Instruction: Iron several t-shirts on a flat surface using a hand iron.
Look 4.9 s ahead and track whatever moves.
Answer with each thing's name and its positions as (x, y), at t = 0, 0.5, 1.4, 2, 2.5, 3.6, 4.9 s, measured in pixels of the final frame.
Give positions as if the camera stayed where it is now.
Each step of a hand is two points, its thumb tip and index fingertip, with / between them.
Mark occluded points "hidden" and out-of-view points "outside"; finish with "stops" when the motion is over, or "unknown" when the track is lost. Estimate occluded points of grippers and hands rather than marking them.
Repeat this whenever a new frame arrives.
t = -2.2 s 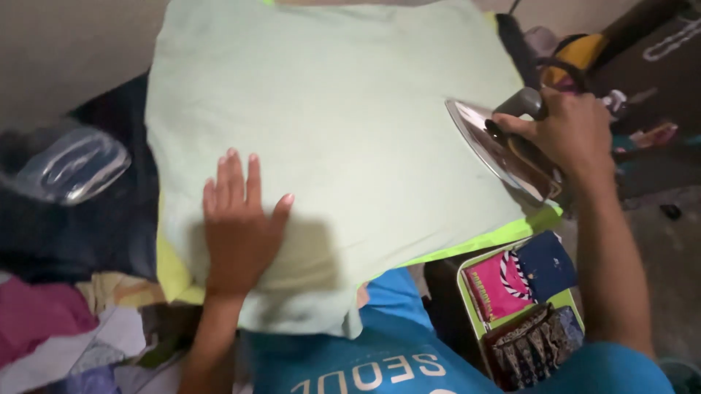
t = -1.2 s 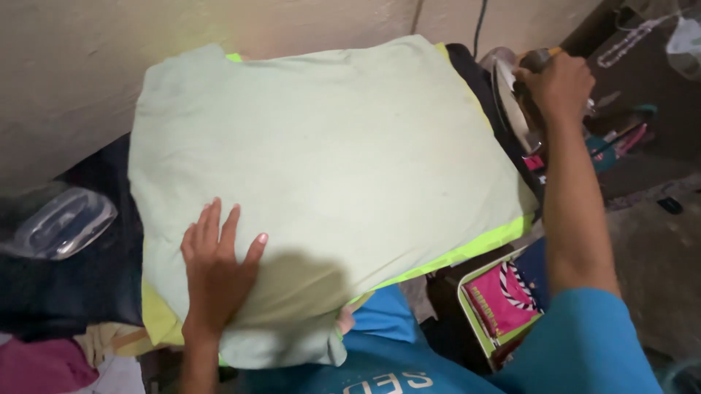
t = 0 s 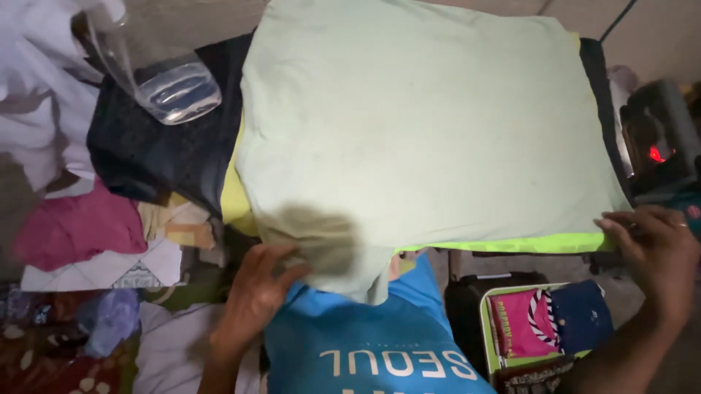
grey electric iron: (653, 140) (653, 140) (653, 140) (653, 140) (653, 140) (653, 140) (585, 109)
pale green printed t-shirt: (422, 137) (427, 133) (412, 86) (411, 94) (408, 90) (416, 102) (413, 87)
left hand: (281, 282)/(303, 264) (262, 267)/(274, 262) (266, 120)/(246, 101) (270, 154)/(252, 130) (318, 157)/(298, 147) (263, 194)/(252, 189) (266, 170)/(241, 171)
right hand: (605, 227)/(615, 220) (648, 227)/(652, 218) (587, 102)/(613, 88) (599, 106)/(606, 103) (586, 105)/(596, 104) (443, 162)/(451, 118) (591, 101)/(633, 89)

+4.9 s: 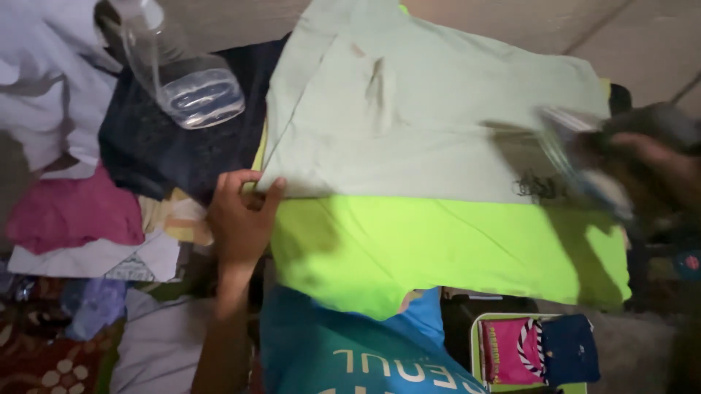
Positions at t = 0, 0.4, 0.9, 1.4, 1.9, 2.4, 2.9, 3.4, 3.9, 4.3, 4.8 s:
grey electric iron: (605, 166) (400, 182) (350, 165) (331, 162) (352, 173) (466, 172) (478, 150) (456, 152) (506, 177) (595, 154) (588, 200)
left hand: (283, 181)/(257, 178) (266, 183)/(259, 181) (267, 189)/(262, 189) (243, 188)/(225, 179) (287, 166)/(276, 145) (358, 180)/(330, 131) (355, 175)/(323, 127) (346, 172)/(300, 128) (367, 171)/(345, 124) (383, 177)/(382, 134) (384, 176)/(382, 131)
right hand: (613, 161)/(654, 155) (387, 182)/(435, 163) (336, 164)/(382, 145) (314, 155)/(364, 140) (335, 184)/(376, 153) (448, 169)/(499, 163) (459, 138)/(503, 137) (440, 152)/(489, 142) (477, 174)/(524, 164) (583, 136)/(626, 142) (579, 207)/(617, 194)

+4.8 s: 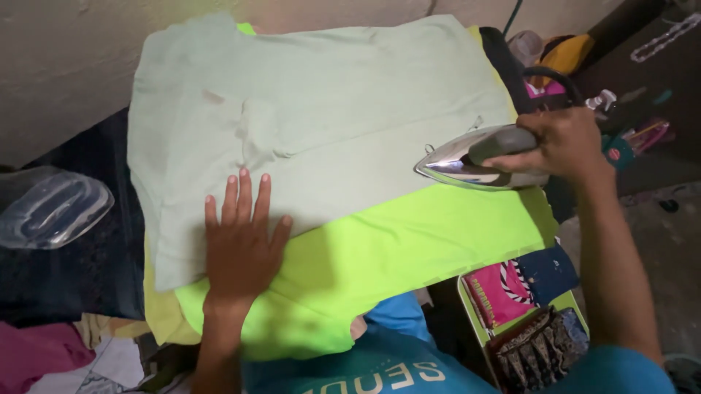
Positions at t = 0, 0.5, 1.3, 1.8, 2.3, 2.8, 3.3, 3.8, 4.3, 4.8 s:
grey electric iron: (493, 156) (504, 111) (557, 93) (552, 99) (559, 120) stops
pale green printed t-shirt: (318, 131) (318, 131) (318, 131) (318, 131) (318, 131) (307, 142) (318, 129) (332, 137) (336, 143) (327, 139)
left hand: (288, 219)/(264, 178) (286, 220)/(261, 177) (283, 217)/(260, 175) (290, 220)/(262, 179) (210, 137)/(171, 115) (177, 157)/(169, 151) (184, 166)/(177, 144) (163, 88)/(152, 109) (146, 81)/(135, 82) (130, 53)/(132, 58)
right hand: (489, 165)/(519, 137) (496, 81)/(541, 91) (548, 61)/(587, 76) (540, 78)/(582, 89) (301, 141)/(303, 103) (281, 133)/(274, 118) (313, 156)/(295, 136) (382, 44)/(387, 40) (382, 54)/(382, 49) (434, 25)/(435, 16)

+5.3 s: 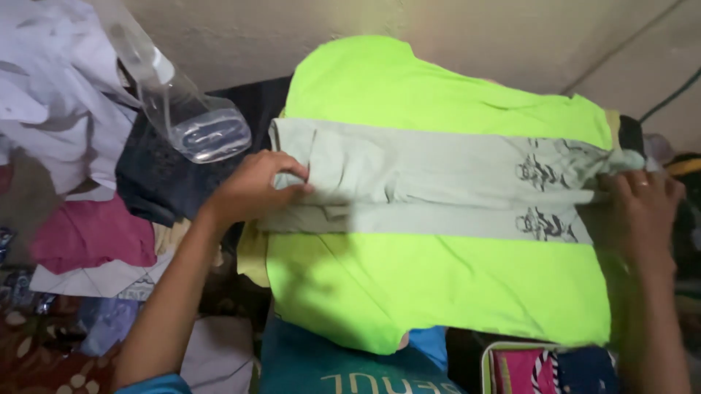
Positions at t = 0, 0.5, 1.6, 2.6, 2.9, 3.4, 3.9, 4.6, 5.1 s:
grey electric iron: (686, 224) (686, 224) (686, 224) (686, 224) (686, 224) (698, 198) (547, 165) (253, 122) (316, 154)
pale green printed t-shirt: (438, 184) (433, 187) (424, 175) (429, 170) (429, 170) (444, 166) (413, 171) (421, 158) (421, 158)
left hand: (311, 191)/(303, 178) (306, 197)/(304, 178) (332, 147)/(342, 136) (367, 169)/(371, 127) (365, 189)/(369, 135) (368, 201)/(359, 175) (314, 197)/(295, 175) (316, 206)/(297, 187) (304, 190)/(288, 177)
right hand: (616, 200)/(612, 183) (622, 218)/(626, 193) (597, 130)/(608, 134) (566, 135)/(571, 123) (561, 141)/(595, 114) (686, 162)/outside (523, 140)/(568, 125) (291, 111)/(333, 87) (323, 138)/(363, 122)

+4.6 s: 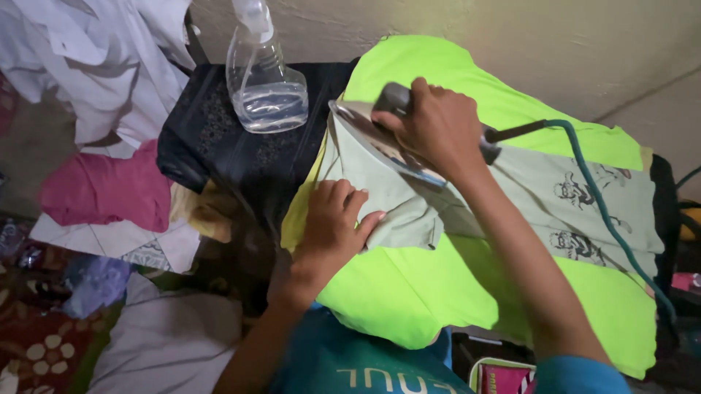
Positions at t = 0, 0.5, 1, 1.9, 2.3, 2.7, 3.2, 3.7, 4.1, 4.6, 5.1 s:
grey electric iron: (405, 137) (430, 171) (508, 152) (560, 158) (604, 227) (632, 192) (652, 213) (589, 219) (600, 191) (611, 226) (598, 237)
left hand: (382, 217)/(368, 196) (375, 200)/(362, 184) (407, 152)/(391, 108) (409, 152)/(390, 102) (413, 159)/(411, 117) (417, 162)/(421, 124) (416, 164)/(417, 123) (414, 166)/(420, 132) (361, 221)/(398, 207) (385, 216)/(409, 202) (406, 148)/(396, 150)
right hand: (373, 120)/(417, 103) (398, 151)/(435, 141) (475, 127)/(521, 124) (526, 132)/(569, 136) (575, 206)/(620, 211) (621, 154)/(670, 168) (653, 174)/(700, 190) (569, 203)/(611, 201) (587, 154)/(622, 164) (536, 205)/(587, 183) (444, 187)/(449, 172)

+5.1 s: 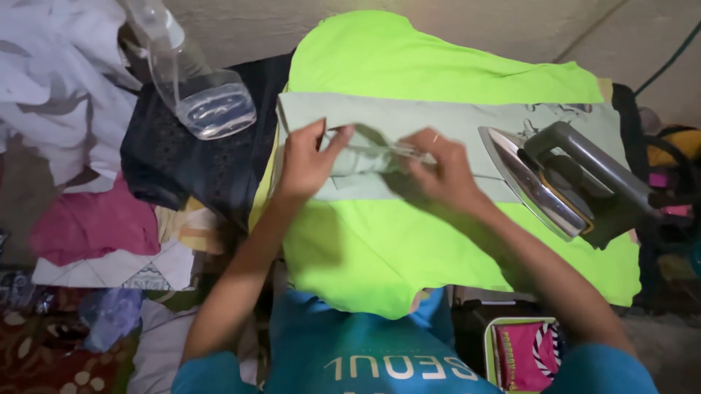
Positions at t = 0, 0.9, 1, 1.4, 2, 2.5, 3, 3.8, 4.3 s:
grey electric iron: (556, 183) (556, 183) (556, 183) (550, 182) (400, 158) (373, 158) (335, 123) (540, 154) (608, 164)
left hand: (350, 128)/(344, 132) (320, 136)/(329, 115) (322, 138)/(328, 120) (320, 146)/(325, 113) (308, 168)/(279, 135) (287, 174)/(260, 155) (315, 177)/(268, 145) (390, 191)/(374, 135) (392, 193)/(377, 138)
right hand: (397, 161)/(400, 145) (386, 123)/(393, 108) (384, 128)/(393, 113) (505, 136)/(554, 110) (381, 119)/(416, 124) (345, 149)/(369, 142) (311, 91)/(340, 94) (525, 95)/(544, 107) (622, 99)/(634, 114)

